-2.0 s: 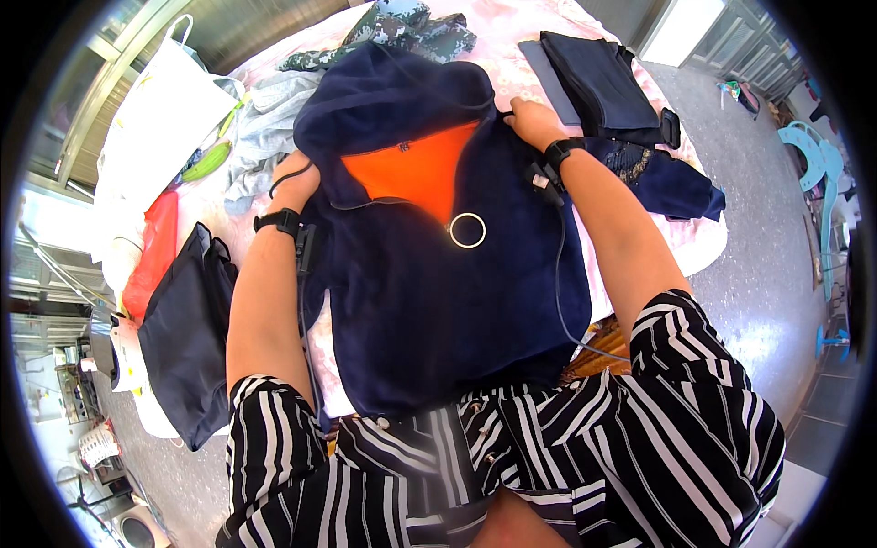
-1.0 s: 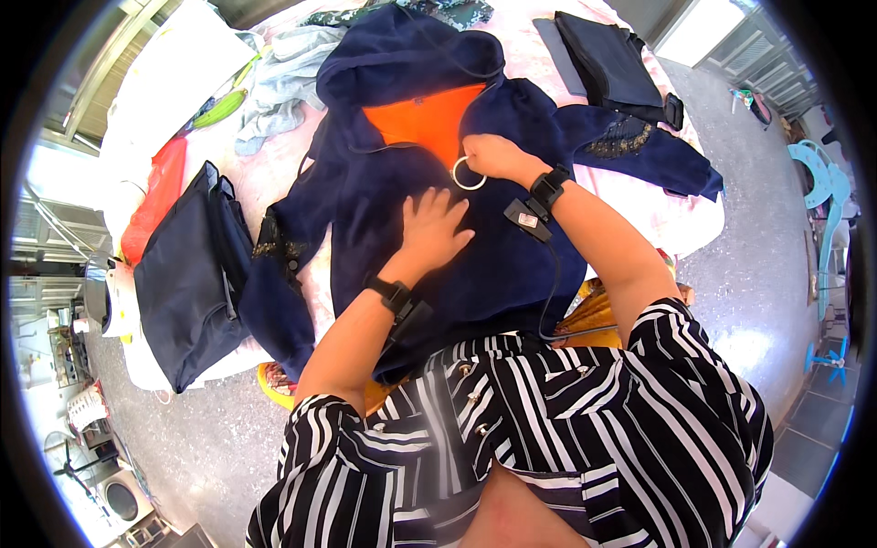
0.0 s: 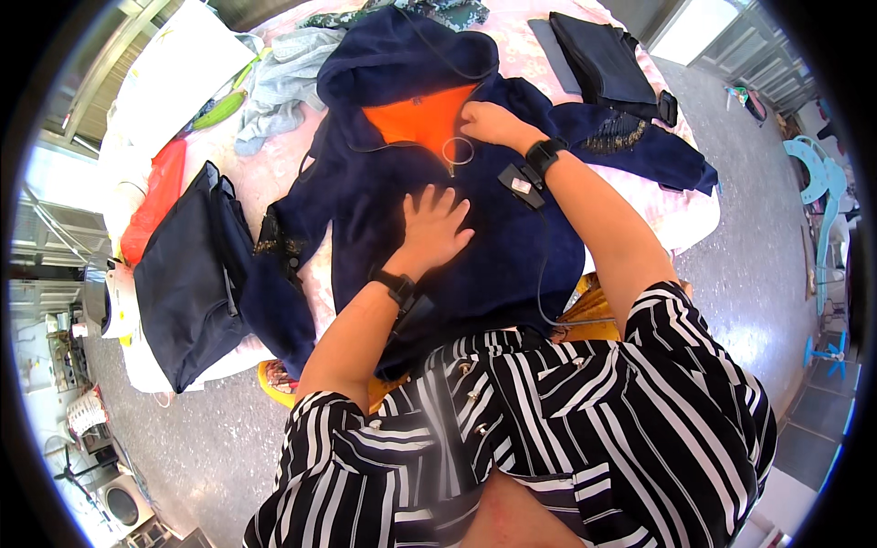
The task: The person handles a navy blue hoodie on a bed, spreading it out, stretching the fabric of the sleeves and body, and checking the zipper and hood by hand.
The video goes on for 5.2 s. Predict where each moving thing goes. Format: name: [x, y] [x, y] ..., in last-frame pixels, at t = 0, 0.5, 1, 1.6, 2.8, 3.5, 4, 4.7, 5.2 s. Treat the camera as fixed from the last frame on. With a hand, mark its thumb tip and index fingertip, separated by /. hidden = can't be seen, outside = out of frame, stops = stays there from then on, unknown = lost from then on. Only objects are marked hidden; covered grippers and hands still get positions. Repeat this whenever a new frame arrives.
right hand: [462, 128]/[466, 120] [455, 174]/[448, 164] [457, 179]/[455, 175] [460, 166]/[460, 163] [446, 105]/[447, 104] [441, 95]/[447, 87] [559, 141]/[570, 135] [549, 156]/[565, 148] [555, 155]/[564, 153]

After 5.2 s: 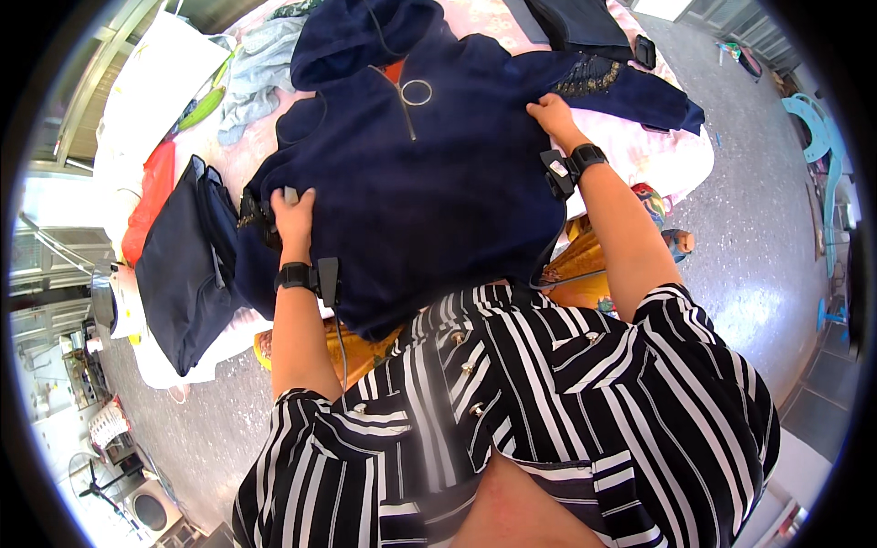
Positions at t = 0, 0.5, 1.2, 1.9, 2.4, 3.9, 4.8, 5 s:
left hand: [310, 189]/[279, 188] [316, 218]/[321, 213] [342, 308]/[344, 283] [378, 238]/[370, 221] [437, 215]/[435, 187] [441, 213]/[439, 185] [476, 171]/[466, 152] [537, 122]/[519, 104]
right hand: [527, 105]/[537, 103] [537, 156]/[527, 152] [547, 235]/[536, 223] [676, 121]/[683, 124] [659, 103]/[656, 111] [675, 110]/[672, 117] [693, 7]/[688, 10] outside/[673, 5]

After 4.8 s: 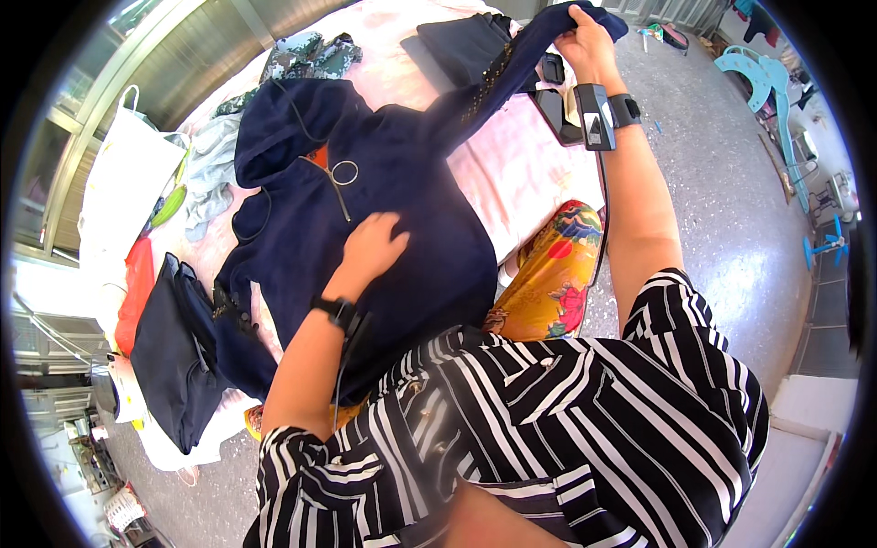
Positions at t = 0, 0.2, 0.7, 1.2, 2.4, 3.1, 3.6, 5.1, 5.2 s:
left hand: [405, 235]/[395, 219] [452, 175]/[434, 162] [440, 174]/[443, 167] [457, 192]/[453, 181] [374, 271]/[371, 257] [376, 273]/[374, 261] [394, 254]/[387, 230] [395, 256]/[391, 237] [395, 256]/[390, 237]
right hand: [572, 5]/[567, 11] [550, 3]/[549, 13] [587, 81]/[589, 73] [553, 25]/[552, 25] [417, 199]/[413, 187] [428, 185]/[427, 183] [417, 209]/[411, 201] [434, 171]/[428, 176] [438, 168]/[432, 173]

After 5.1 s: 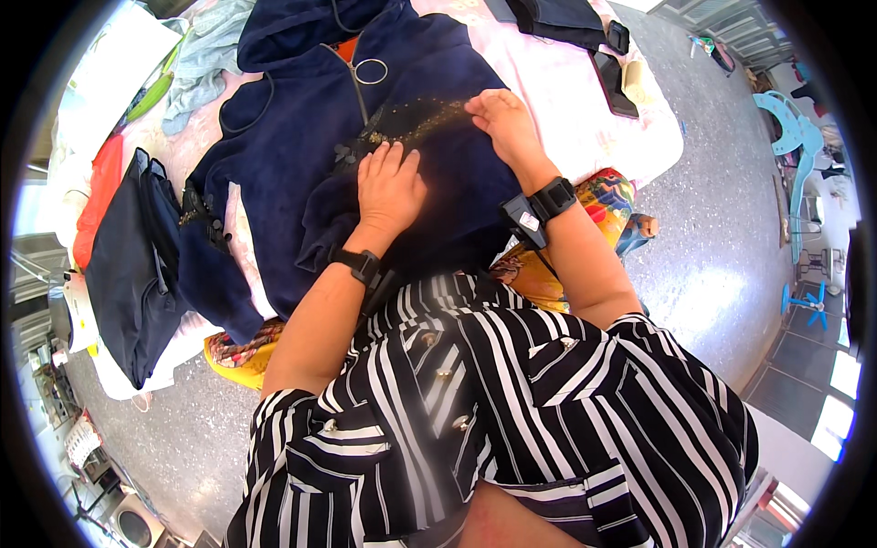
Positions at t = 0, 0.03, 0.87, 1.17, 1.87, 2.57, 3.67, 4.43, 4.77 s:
right hand: [484, 93]/[475, 96] [489, 91]/[479, 94] [453, 132]/[456, 134] [473, 114]/[476, 117] [472, 105]/[478, 101] [555, 83]/[561, 89] [480, 103]/[477, 98] [504, 81]/[507, 83] [504, 65]/[506, 66]

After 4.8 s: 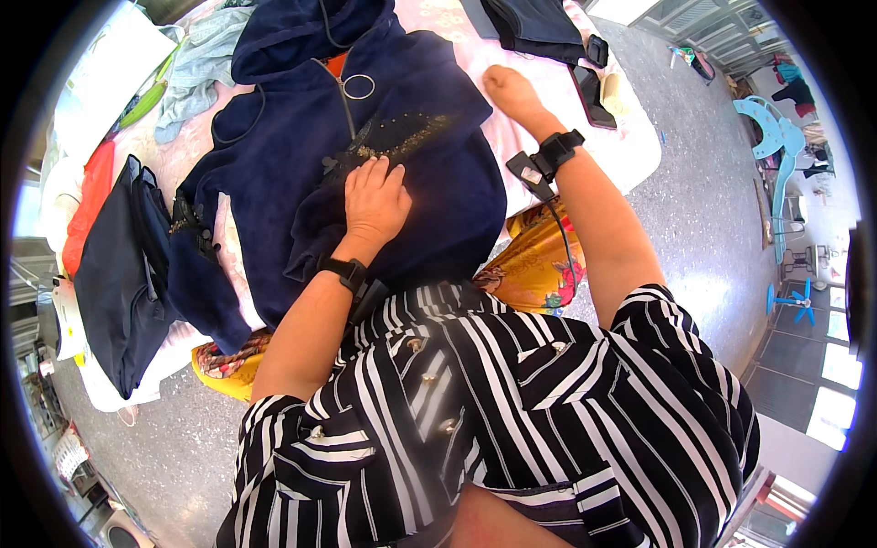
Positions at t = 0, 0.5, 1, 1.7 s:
right hand: [486, 80]/[487, 82] [461, 111]/[462, 113] [483, 101]/[486, 100] [602, 127]/[599, 135]

